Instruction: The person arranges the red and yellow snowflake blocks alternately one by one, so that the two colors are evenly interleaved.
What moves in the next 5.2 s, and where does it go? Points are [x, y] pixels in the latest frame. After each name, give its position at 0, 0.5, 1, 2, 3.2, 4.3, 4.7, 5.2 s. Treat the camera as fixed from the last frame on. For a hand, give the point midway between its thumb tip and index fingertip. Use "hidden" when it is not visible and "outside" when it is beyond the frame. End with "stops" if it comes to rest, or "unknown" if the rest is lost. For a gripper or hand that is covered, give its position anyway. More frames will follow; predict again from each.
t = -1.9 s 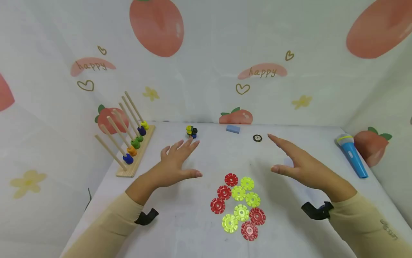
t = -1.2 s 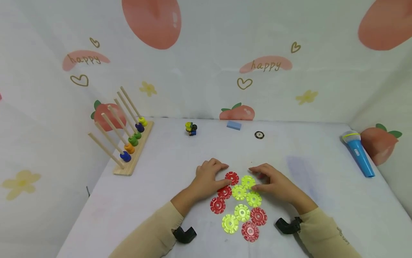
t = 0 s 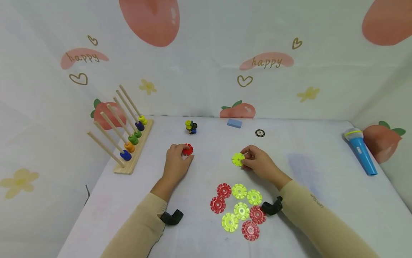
red snowflake block: [187, 149] [189, 149] [197, 150] stops
yellow snowflake block: [238, 160] [223, 154] [212, 150] stops
red snowflake block: [257, 214] [257, 214] [257, 214] [257, 214] [257, 214] [266, 212] [266, 183] [238, 156]
left hand: [189, 152] [192, 159] [198, 160] [197, 159] unknown
right hand: [239, 158] [225, 163] [212, 165] [208, 162] [255, 213] [265, 214] [264, 183] [241, 153]

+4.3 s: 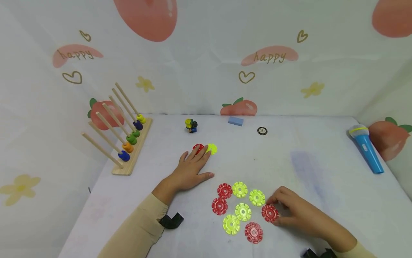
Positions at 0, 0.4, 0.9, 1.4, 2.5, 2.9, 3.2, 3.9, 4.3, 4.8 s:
red snowflake block: [270, 213] [269, 183] [240, 155] [231, 152] [223, 149] stops
yellow snowflake block: [257, 197] [257, 197] [257, 197] [257, 197] [257, 197] [257, 197] [257, 197] [263, 193] [257, 185] [240, 149]
right hand: [269, 216] [267, 184] [243, 152] [232, 165] [220, 161] [244, 154] [256, 177] [259, 195] [258, 182] [241, 146]

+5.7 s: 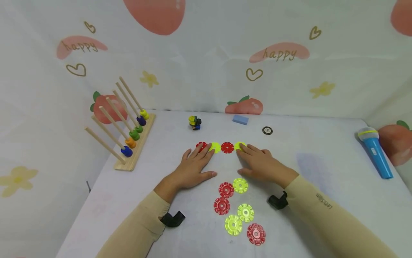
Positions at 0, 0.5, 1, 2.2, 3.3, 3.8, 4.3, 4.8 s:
red snowflake block: [256, 234] [256, 234] [256, 234] [264, 167] [253, 146] stops
yellow snowflake block: [240, 185] [240, 185] [240, 185] [240, 185] [240, 185] [240, 185] [246, 184] [269, 149]
right hand: [236, 163] [236, 163] [257, 175] [263, 161] [249, 157] [244, 168] [247, 180] [274, 148]

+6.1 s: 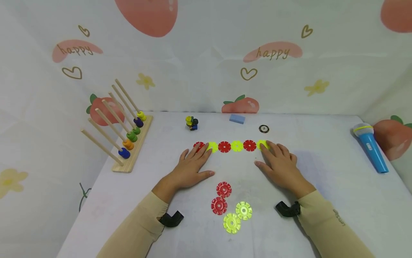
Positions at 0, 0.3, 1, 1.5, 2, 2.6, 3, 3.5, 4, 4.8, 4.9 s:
red snowflake block: [223, 189] [223, 189] [224, 192] [275, 150] [277, 146] stops
yellow snowflake block: [243, 210] [243, 210] [243, 210] [243, 210] [243, 210] [243, 210] [243, 210] [246, 210] [295, 150] [289, 146] [289, 146]
right hand: [258, 156] [258, 151] [223, 193] [276, 147] [276, 155] [273, 147] [227, 193] [242, 213] [295, 148] [285, 156] [285, 154]

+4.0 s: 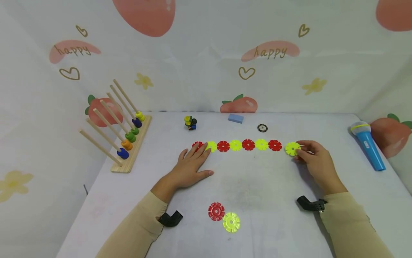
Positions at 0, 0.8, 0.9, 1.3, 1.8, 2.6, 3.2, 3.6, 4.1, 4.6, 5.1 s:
red snowflake block: [216, 211] [216, 211] [216, 211] [216, 211] [219, 210] [306, 146] [302, 146] stops
yellow snowflake block: [231, 222] [231, 222] [231, 222] [231, 222] [231, 222] [231, 222] [231, 222] [231, 222] [234, 223] [298, 146] [318, 149]
right hand: [293, 146] [284, 155] [283, 153] [250, 164] [216, 212] [311, 143] [296, 150] [262, 165] [234, 223] [300, 144] [317, 148]

